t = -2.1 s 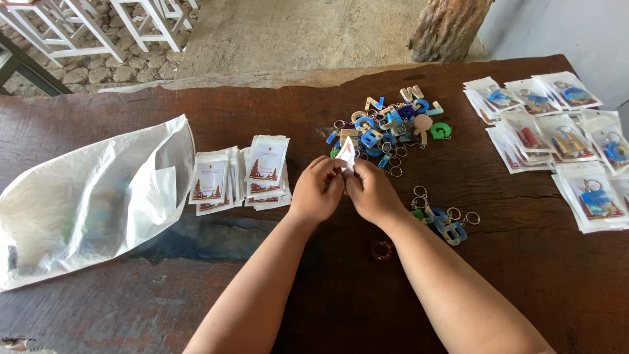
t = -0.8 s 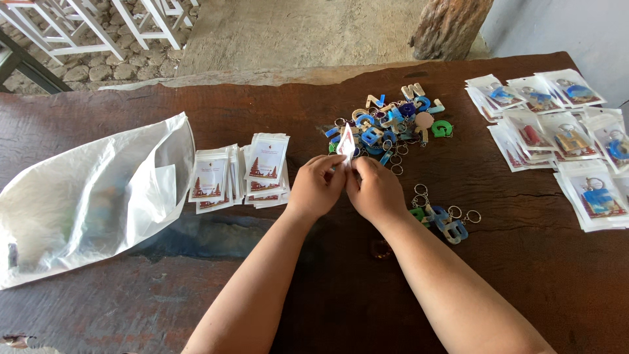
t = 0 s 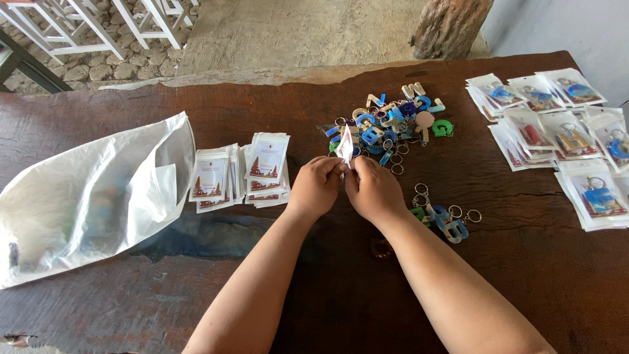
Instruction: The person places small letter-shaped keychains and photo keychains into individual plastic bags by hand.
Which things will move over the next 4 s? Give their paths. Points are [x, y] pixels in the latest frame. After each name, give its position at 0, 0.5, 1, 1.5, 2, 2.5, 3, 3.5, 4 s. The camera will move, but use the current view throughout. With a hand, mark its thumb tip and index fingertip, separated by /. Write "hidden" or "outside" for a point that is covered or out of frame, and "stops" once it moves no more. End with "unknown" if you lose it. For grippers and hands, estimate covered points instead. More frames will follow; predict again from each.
small printed plastic bag: [345, 148] [339, 156] [357, 144] [316, 157] [308, 162] [316, 162] [313, 165] [303, 165] [310, 167]
blue and gold letter keychain: [371, 136] [371, 136] [371, 136] [371, 136] [371, 136] [371, 136] [371, 136] [371, 137] [365, 153]
left hand: [342, 164]/[344, 164] [335, 172]/[333, 169] [346, 161]/[340, 173] [284, 148]/[312, 128] [270, 150]/[302, 133] [280, 148]/[313, 135] [305, 146]/[320, 144] [295, 142]/[304, 141] [305, 145]/[315, 143]
right hand: [349, 172]/[354, 174] [351, 176]/[359, 178] [366, 157]/[367, 166] [333, 171]/[337, 185] [328, 175]/[338, 177] [315, 208]/[316, 160] [312, 216]/[312, 163] [368, 158]/[375, 140] [365, 161]/[376, 136]

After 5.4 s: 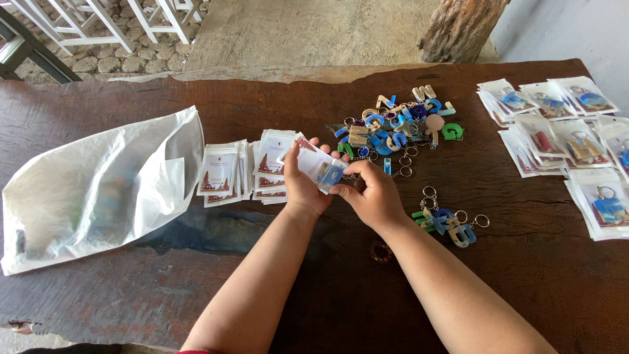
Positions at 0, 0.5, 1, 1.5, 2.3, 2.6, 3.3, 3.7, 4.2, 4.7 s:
small printed plastic bag: [314, 164] [312, 163] [316, 164] [322, 164] [323, 163] [321, 159] [358, 148] [359, 170] [354, 175] [353, 176]
blue and gold letter keychain: [330, 174] [318, 168] [313, 160] [318, 157] [318, 158] [315, 155] [353, 157] [361, 181] [357, 188] [353, 189]
left hand: [296, 142]/[317, 138] [288, 142]/[311, 137] [302, 141]/[320, 138] [314, 145]/[332, 137] [318, 147]/[334, 141] [311, 143]/[327, 137] [348, 152]/[351, 148] [359, 164]/[353, 156] [361, 159]/[354, 162] [362, 161]/[355, 167]
right hand: [332, 183]/[346, 170] [324, 197]/[329, 175] [318, 212]/[323, 163] [320, 208]/[327, 161] [321, 202]/[330, 164] [327, 194]/[339, 169] [381, 151]/[382, 152] [370, 157]/[370, 161] [361, 159]/[363, 166] [357, 163]/[359, 170]

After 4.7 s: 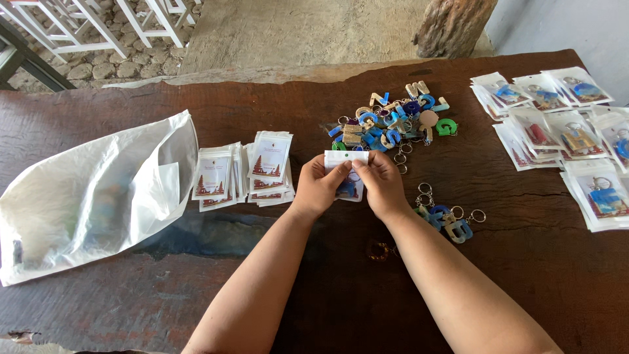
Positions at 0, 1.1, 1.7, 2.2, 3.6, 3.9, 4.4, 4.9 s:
small printed plastic bag: [346, 175] [354, 175] [355, 174] [354, 175] [357, 152] [356, 153] [369, 152] [533, 175]
blue and gold letter keychain: [346, 188] [353, 186] [353, 186] [350, 186] [356, 166] [357, 167] [375, 167] [540, 187]
left hand: [354, 160]/[348, 165] [351, 161]/[348, 163] [347, 158]/[344, 164] [346, 160]/[344, 167] [340, 157]/[351, 168] [339, 153]/[348, 165] [356, 166]/[361, 176] [371, 186]/[378, 176]
right hand: [350, 162]/[352, 169] [356, 160]/[357, 166] [352, 162]/[357, 164] [356, 158]/[354, 164] [382, 150]/[375, 160] [378, 151]/[375, 161] [362, 188]/[383, 164] [513, 196]/[536, 189]

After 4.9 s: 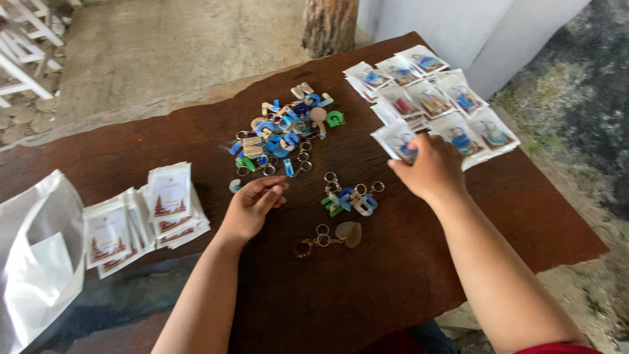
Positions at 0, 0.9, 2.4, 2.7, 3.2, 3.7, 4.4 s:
small printed plastic bag: [398, 142] [426, 146] [419, 156] stops
blue and gold letter keychain: [407, 149] hidden [422, 162] stops
small printed plastic bag: [170, 193] [170, 193] [243, 169] [256, 176] [172, 185] [172, 195] [263, 176]
small printed plastic bag: hidden hidden [238, 173] [250, 180] [169, 191] [170, 204] [164, 209]
left hand: [279, 190]/[284, 179] [285, 194]/[289, 184] [254, 197]/[225, 149] [257, 202]/[244, 158] [189, 204]/[149, 180] [191, 209]/[143, 180] [265, 201]/[259, 159]
right hand: [396, 162]/[411, 151] [408, 171]/[422, 154] [271, 160]/[270, 163] [269, 168]/[269, 170] [266, 166]/[267, 169] [265, 166]/[266, 171] [267, 172]/[274, 177]

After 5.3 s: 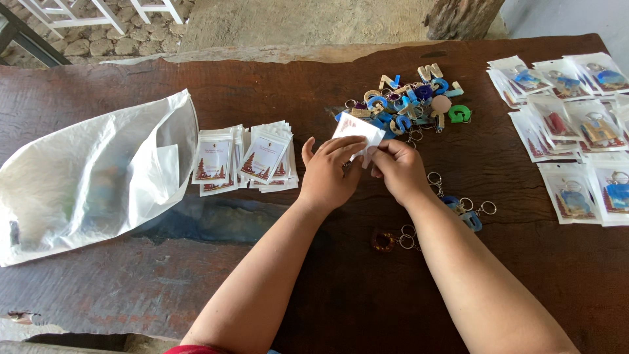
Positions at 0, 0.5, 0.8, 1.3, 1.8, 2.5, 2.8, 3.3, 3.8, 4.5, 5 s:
small printed plastic bag: [357, 137] [365, 135] [363, 142] [373, 140] [373, 142] [362, 143] [372, 136] [336, 141] [324, 147] [328, 150] [327, 151]
left hand: [362, 159]/[366, 147] [361, 160]/[362, 155] [353, 158]/[352, 155] [362, 162]/[360, 160] [357, 160]/[358, 155] [345, 157]/[343, 156] [365, 163]/[359, 156] [308, 131]/[353, 120] [299, 134]/[334, 118] [312, 136]/[343, 123] [315, 130]/[346, 127]
right hand: [367, 149]/[366, 156] [362, 151]/[368, 163] [356, 155]/[359, 165] [370, 157]/[368, 162] [368, 163]/[364, 166] [364, 165]/[364, 172] [369, 152]/[366, 159] [351, 164]/[353, 177] [342, 162]/[348, 179] [342, 158]/[349, 174] [339, 157]/[350, 172]

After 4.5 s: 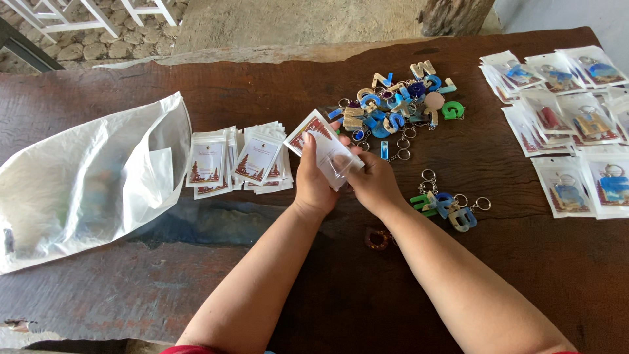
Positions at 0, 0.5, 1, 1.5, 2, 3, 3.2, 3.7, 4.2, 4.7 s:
small printed plastic bag: [322, 149] [322, 151] [314, 150] [313, 148] [317, 151] [302, 147] [302, 146] [303, 147] [308, 148] [313, 150]
narrow blue letter I keychain: [384, 149] [384, 149] [384, 149] [384, 149] [384, 149] [377, 129] [345, 155] [332, 172] [328, 170] [315, 158]
left hand: [306, 136]/[338, 123] [309, 130]/[340, 126] [298, 129]/[325, 126] [285, 129]/[315, 122] [311, 127]/[331, 128] [288, 126]/[307, 123] [284, 126]/[306, 121] [271, 130]/[305, 121] [277, 132]/[312, 122] [284, 132]/[322, 124]
right hand: [337, 158]/[344, 174] [334, 156]/[346, 172] [338, 162]/[351, 172] [318, 197]/[328, 162] [315, 205]/[320, 156] [382, 142]/[383, 144] [351, 166]/[352, 162] [341, 182]/[341, 174] [334, 177]/[337, 171] [330, 171]/[332, 170]

